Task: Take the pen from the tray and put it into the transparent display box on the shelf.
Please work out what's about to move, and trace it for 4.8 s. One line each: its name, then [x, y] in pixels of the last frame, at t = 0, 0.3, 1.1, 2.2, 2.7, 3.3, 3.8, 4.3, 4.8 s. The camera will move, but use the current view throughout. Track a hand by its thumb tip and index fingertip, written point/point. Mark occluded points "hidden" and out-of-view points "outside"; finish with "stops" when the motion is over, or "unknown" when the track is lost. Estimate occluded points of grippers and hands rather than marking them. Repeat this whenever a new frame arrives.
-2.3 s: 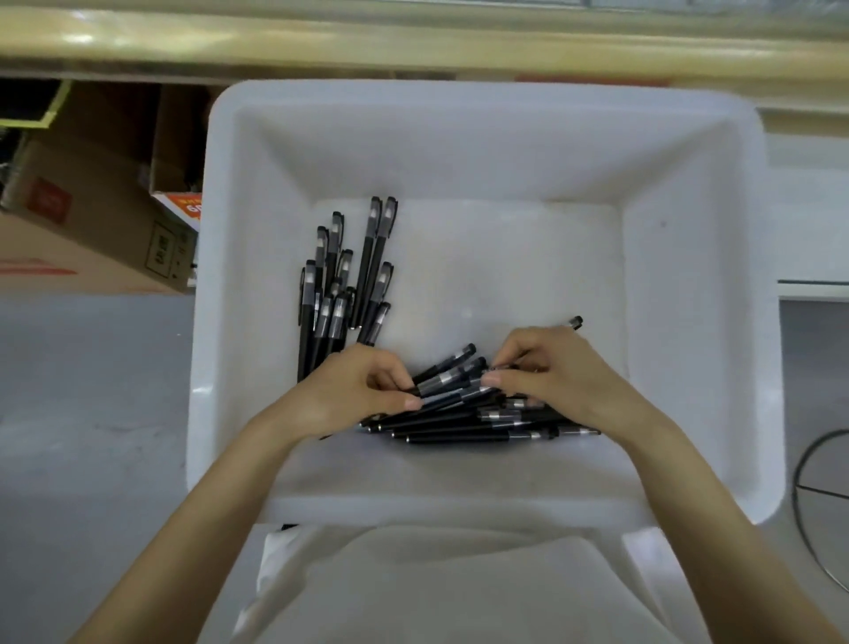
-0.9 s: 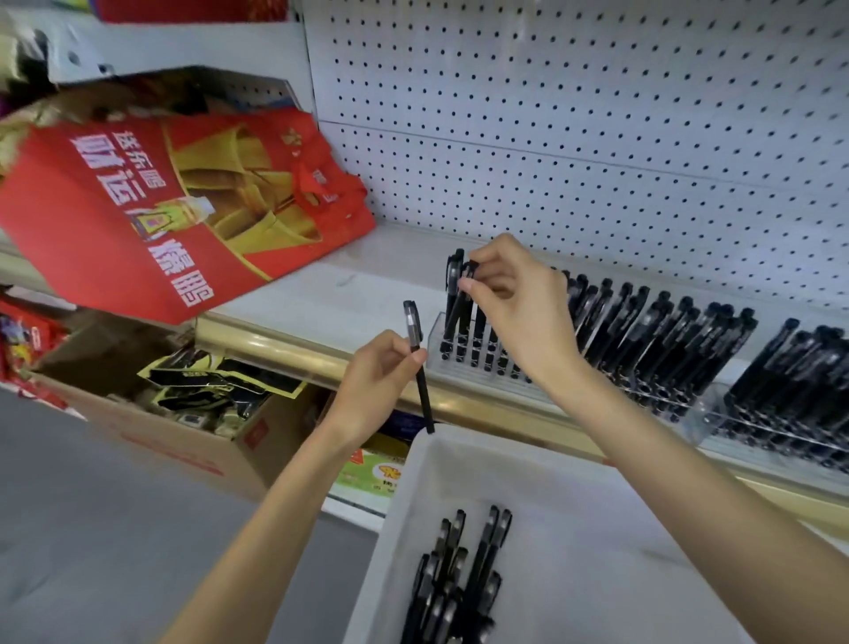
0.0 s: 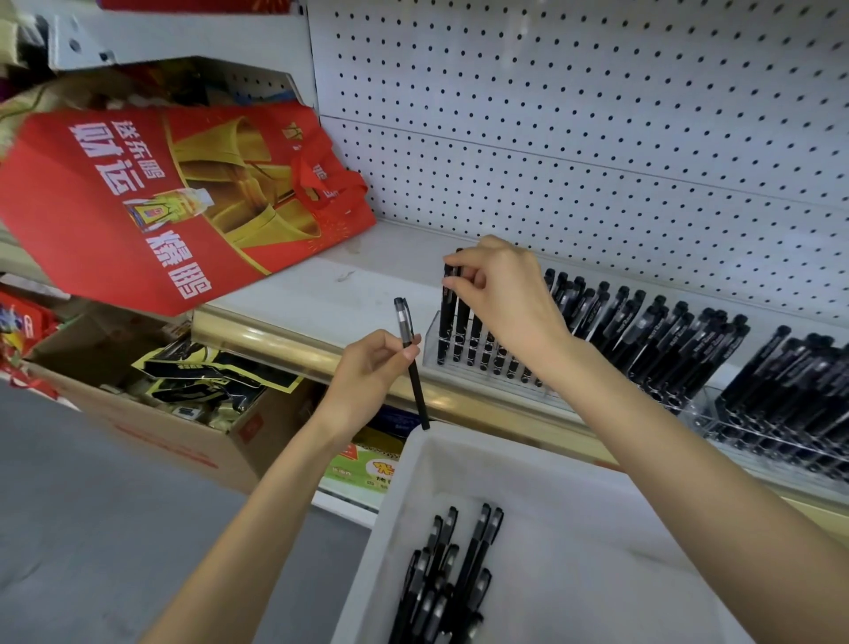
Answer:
black capped pen: [413, 364] [417, 369] [499, 290] [463, 314] [463, 329] hidden hidden hidden hidden
left hand: [416, 348]/[413, 365] [419, 355]/[422, 366] [416, 335]/[428, 321] [438, 354]/[434, 320] [453, 399]/[425, 326] [489, 631]/[461, 541] outside/[451, 574] outside/[436, 578] outside
right hand: [448, 273]/[445, 250] [453, 267]/[451, 240] [507, 245]/[525, 223] [466, 291]/[469, 265] [498, 346]/[497, 287] outside/[559, 568] outside outside outside

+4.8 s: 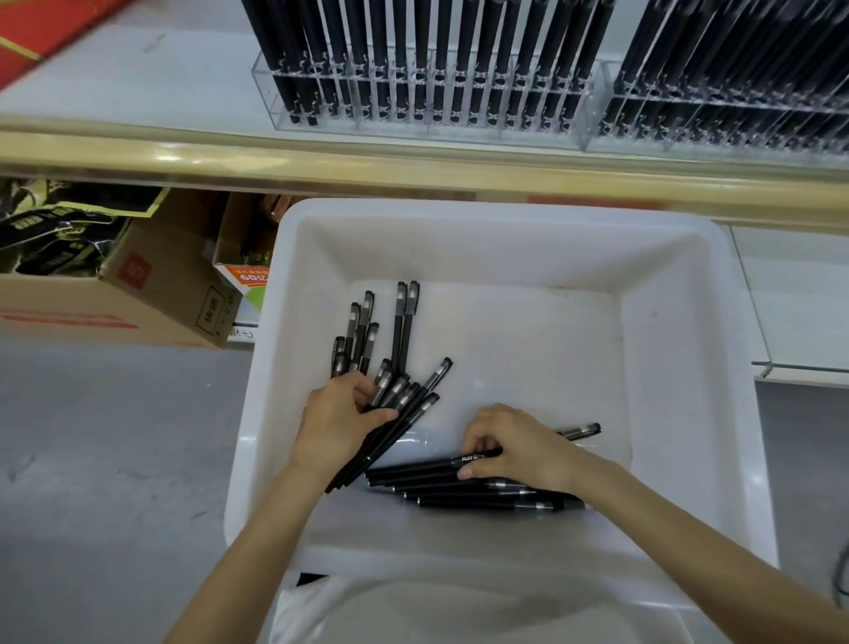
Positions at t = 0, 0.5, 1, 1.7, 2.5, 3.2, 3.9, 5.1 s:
black capped pen: [435, 465] [454, 410] outside outside outside hidden hidden hidden
black capped pen: [362, 413] [363, 392] [235, 148] [256, 115] [229, 123] outside outside [303, 11]
left hand: [396, 411]/[377, 397] [398, 364]/[391, 359] [232, 89]/[258, 101] [259, 68]/[285, 74] [231, 67]/[258, 74] [264, 49]/[284, 43] [284, 84]/[259, 46] [335, 237]/[318, 183]
right hand: [456, 474]/[467, 460] [462, 386]/[459, 380] outside outside outside outside outside [451, 215]/[446, 172]

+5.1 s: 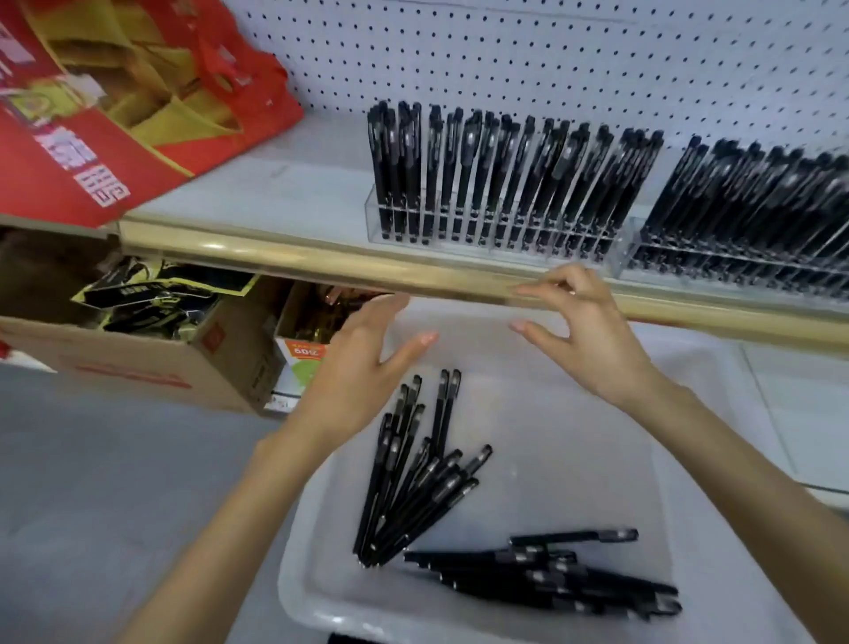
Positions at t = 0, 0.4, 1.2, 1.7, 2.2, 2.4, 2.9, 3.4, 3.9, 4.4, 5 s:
black capped pen: hidden [480, 557] [479, 556] [525, 476] [496, 297] [493, 205] [462, 142] [447, 172] [445, 177] hidden hidden
black capped pen: hidden hidden [418, 519] [435, 446] [404, 304] [395, 272] [381, 258] [380, 274] [375, 280] [415, 260] [484, 165]
left hand: [433, 333]/[411, 288] [470, 476]/[451, 446] [447, 519]/[440, 510] [460, 432]/[462, 433] [423, 284]/[425, 272] [416, 250]/[415, 236] [399, 227]/[399, 228] [390, 248]/[398, 242] [387, 251]/[390, 246] [419, 232]/[438, 224] [410, 220]/[413, 207]
right hand: [514, 321]/[510, 287] [558, 522]/[548, 490] [525, 549]/[534, 561] [540, 435]/[541, 440] [504, 274]/[493, 249] [489, 177]/[512, 117] [463, 114]/[487, 81] [439, 156]/[446, 129] [442, 149]/[444, 93] [429, 192]/[424, 186] [500, 114]/[510, 84]

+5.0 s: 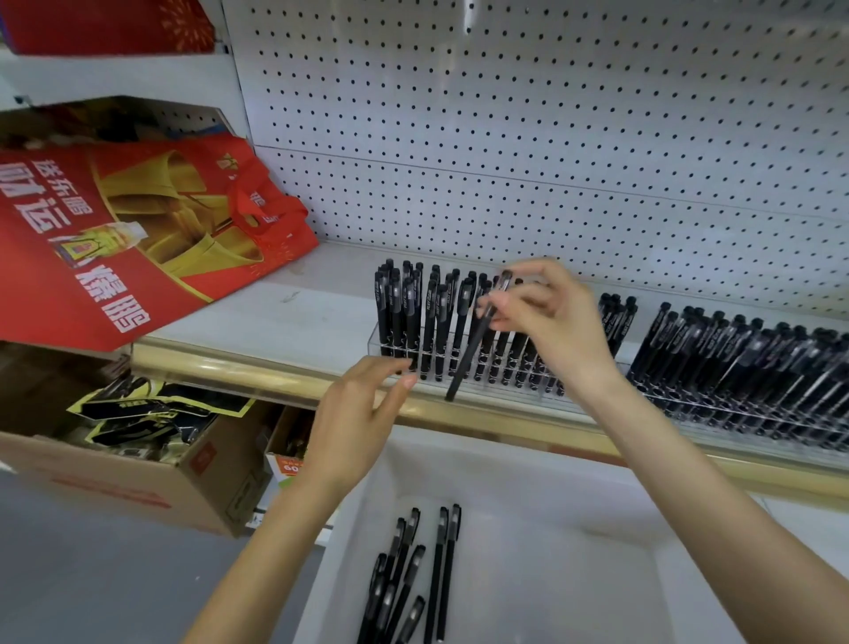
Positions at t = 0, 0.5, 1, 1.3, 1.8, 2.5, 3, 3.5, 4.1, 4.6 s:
black capped pen: [478, 336] [474, 313] [462, 329] [459, 333] [461, 338] hidden hidden hidden hidden hidden
left hand: [409, 375]/[412, 358] [451, 405]/[441, 360] [456, 407]/[441, 372] [456, 408]/[442, 371] [458, 441]/[451, 388] outside outside outside outside [462, 642]/[465, 634]
right hand: [492, 296]/[500, 272] [472, 285]/[498, 264] [462, 301]/[470, 290] [460, 303]/[460, 279] [493, 362]/[481, 329] outside outside outside outside outside

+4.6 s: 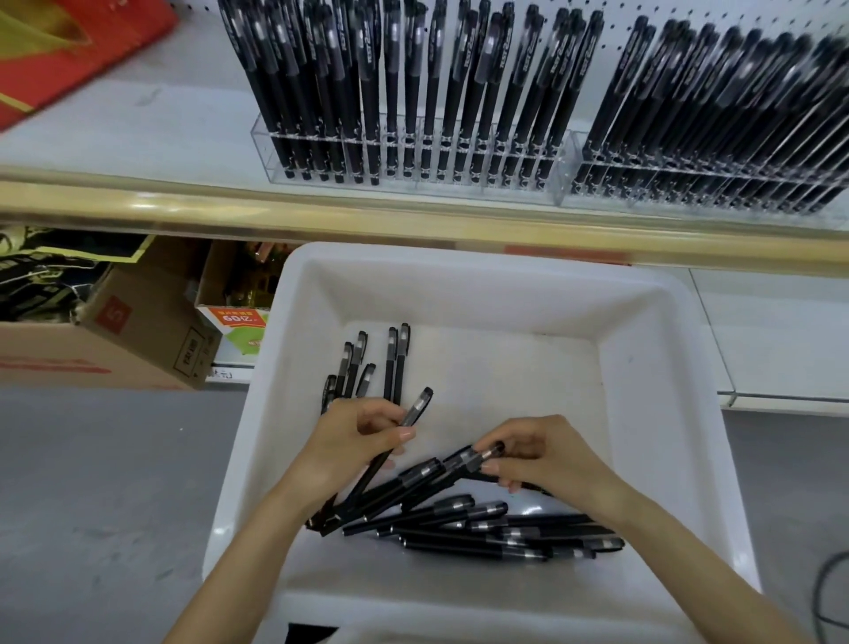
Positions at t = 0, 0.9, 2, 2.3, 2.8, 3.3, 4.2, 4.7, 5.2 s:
black capped pen: [448, 478] [400, 44] [365, 86] [362, 92] hidden hidden hidden hidden hidden
black capped pen: [387, 449] [324, 196] [311, 203] [300, 200] [371, 194] [421, 89] [415, 46] [408, 108] [409, 108]
left hand: [409, 431]/[413, 425] [335, 144]/[326, 140] [310, 143]/[305, 145] [299, 141]/[297, 139] [379, 145]/[367, 135] [372, 147]/[364, 129] [408, 206]/[385, 168] [424, 206]/[387, 147] [418, 210]/[387, 144]
right hand: [483, 469]/[475, 454] outside [363, 32]/[372, 12] [373, 47]/outside [357, 99]/[367, 81] outside outside [400, 46]/[414, 31] [419, 42]/outside

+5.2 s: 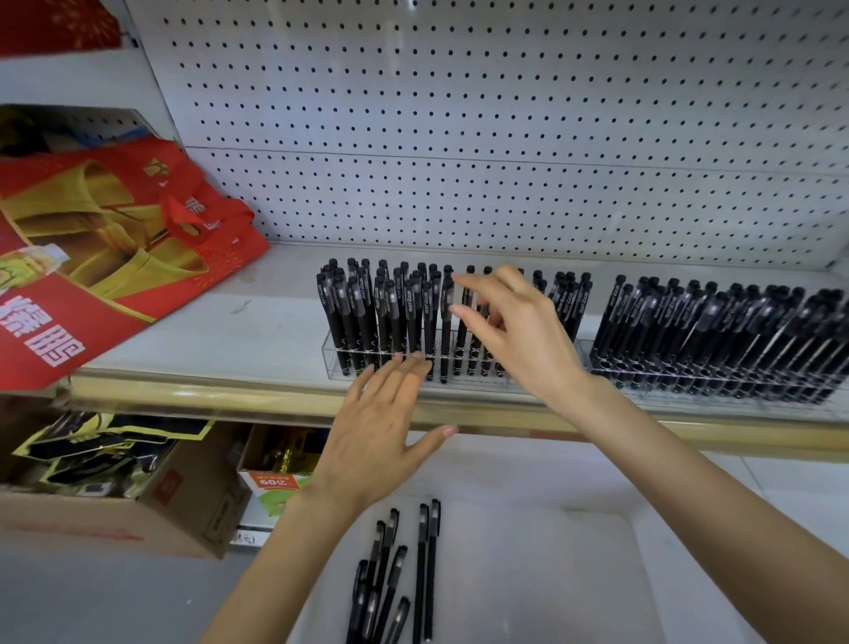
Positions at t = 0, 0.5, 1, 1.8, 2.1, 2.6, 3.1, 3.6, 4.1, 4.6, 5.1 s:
black capped pen: hidden outside outside outside outside [559, 527] [512, 299] [474, 302] [457, 325] [456, 334] hidden
black capped pen: hidden hidden hidden outside outside [427, 534] [408, 416] [395, 424] [391, 437] [389, 439] [455, 467]
left hand: [456, 421]/[429, 357] [483, 642]/[473, 599] outside outside outside [453, 512]/[448, 495] [414, 371]/[425, 370] [400, 385]/[407, 382] [396, 392]/[408, 388] [397, 395]/[402, 386] [472, 436]/[468, 427]
right hand: [457, 303]/[455, 270] [547, 630]/[535, 579] outside outside outside [565, 514]/[580, 507] [518, 264]/[555, 234] [478, 270]/[503, 256] [454, 296]/[469, 285] [464, 289]/[466, 274] [470, 402]/[463, 402]

